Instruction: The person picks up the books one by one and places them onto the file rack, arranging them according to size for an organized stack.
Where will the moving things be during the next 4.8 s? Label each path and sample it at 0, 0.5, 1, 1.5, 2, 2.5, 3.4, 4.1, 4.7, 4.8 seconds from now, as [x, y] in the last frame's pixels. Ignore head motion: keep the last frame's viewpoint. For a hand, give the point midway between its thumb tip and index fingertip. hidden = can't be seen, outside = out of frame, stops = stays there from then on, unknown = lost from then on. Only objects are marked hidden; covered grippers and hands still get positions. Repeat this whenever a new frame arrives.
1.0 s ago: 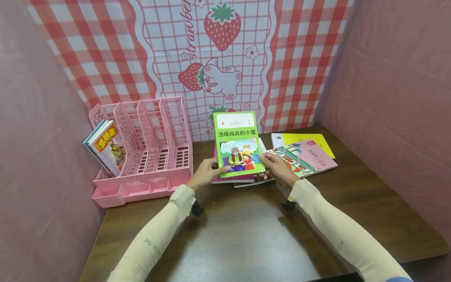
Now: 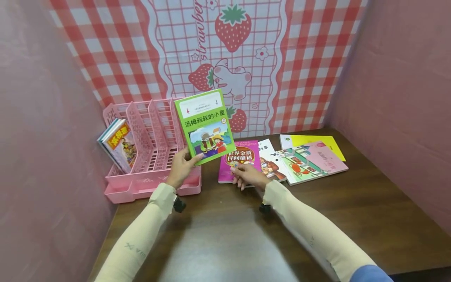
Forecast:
green illustrated book: [205, 126] [194, 125] [190, 126] [183, 125] [176, 126] [159, 127] [126, 133] [114, 134] [137, 133] [137, 133]
left hand: [207, 152] [197, 151] [193, 151] [188, 150] [182, 151] [168, 152] [138, 157] [129, 157] [142, 155] [144, 156]
right hand: [236, 173] [210, 173] [205, 171] [200, 172] stops

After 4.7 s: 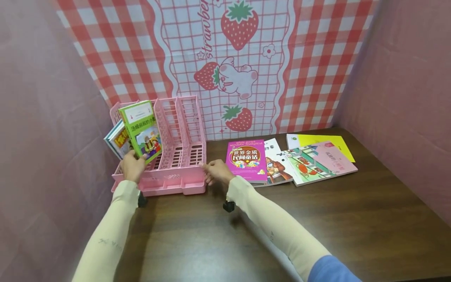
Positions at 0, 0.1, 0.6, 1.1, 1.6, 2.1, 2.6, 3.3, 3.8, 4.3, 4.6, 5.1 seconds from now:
magenta fairy-tale book: [247, 161] [247, 161] [247, 161] [247, 161] [247, 161] [245, 160] [250, 161] [271, 152] [274, 146] [271, 144] [269, 144] [266, 144]
left hand: [148, 154] [150, 155] [154, 154] [161, 151] [216, 159] stops
right hand: [206, 169] [206, 168] [206, 168] [232, 164] [262, 167] [262, 168] [270, 163] [294, 156] [295, 153] [294, 153] [292, 153] [288, 152]

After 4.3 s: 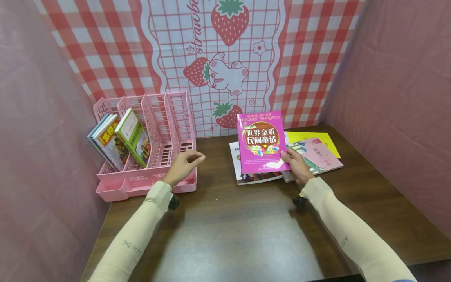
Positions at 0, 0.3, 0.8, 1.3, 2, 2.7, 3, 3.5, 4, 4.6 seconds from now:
magenta fairy-tale book: [262, 142] [259, 141] [257, 141] [253, 139] [246, 140] [241, 141] [238, 140] [232, 141] [225, 143] [224, 142]
left hand: [209, 157] [209, 157] [209, 158] [209, 157] [210, 157] [211, 157] [213, 156] [218, 156] [222, 160] [220, 160]
right hand: [284, 150] [282, 150] [279, 149] [274, 148] [269, 149] [263, 149] [260, 149] [256, 148] [250, 149] [250, 149]

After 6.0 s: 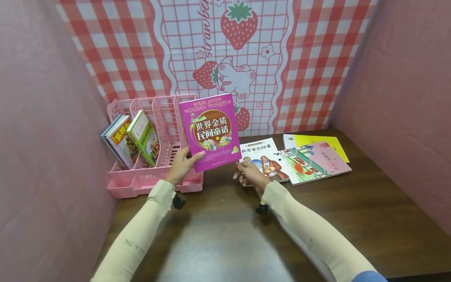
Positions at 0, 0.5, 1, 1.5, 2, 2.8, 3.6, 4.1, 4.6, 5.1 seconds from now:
magenta fairy-tale book: [210, 132] [197, 126] [185, 122] [181, 122] [169, 121] [148, 121] [132, 123] [123, 126] [118, 126] [130, 128]
left hand: [208, 150] [197, 145] [188, 142] [184, 142] [175, 141] [157, 142] [144, 144] [135, 146] [131, 147] [138, 149]
right hand: [239, 166] [219, 169] [205, 166] stops

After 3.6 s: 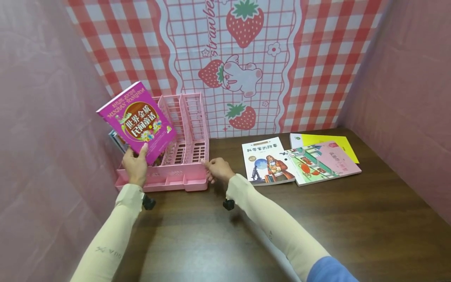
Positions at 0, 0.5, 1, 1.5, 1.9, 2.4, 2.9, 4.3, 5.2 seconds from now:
magenta fairy-tale book: [138, 122] [129, 125] [125, 125] [137, 127] [127, 126] [119, 125] [141, 128] [151, 133] [150, 135]
left hand: [150, 143] [141, 145] [137, 146] [144, 148] [136, 147] [134, 146] [152, 146] [161, 155] [207, 152]
right hand: [208, 166] [209, 166] [208, 166] [209, 166] [209, 166] [208, 166] [208, 166] [212, 167] [293, 165]

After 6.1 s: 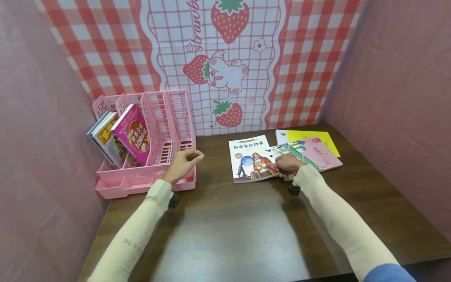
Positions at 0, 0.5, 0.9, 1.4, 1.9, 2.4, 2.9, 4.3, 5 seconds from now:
white book with scientist illustration: [253, 158] [256, 155] [258, 147] [258, 142] [256, 140] [250, 138] [245, 138] [228, 139] [223, 137]
left hand: [208, 156] [208, 156] [208, 155] [208, 155] [208, 156] [208, 155] [209, 155] [217, 157] [214, 156]
right hand: [278, 167] [279, 164] [281, 160] [281, 157] [280, 156] [274, 153] [268, 154] [255, 155] [249, 153]

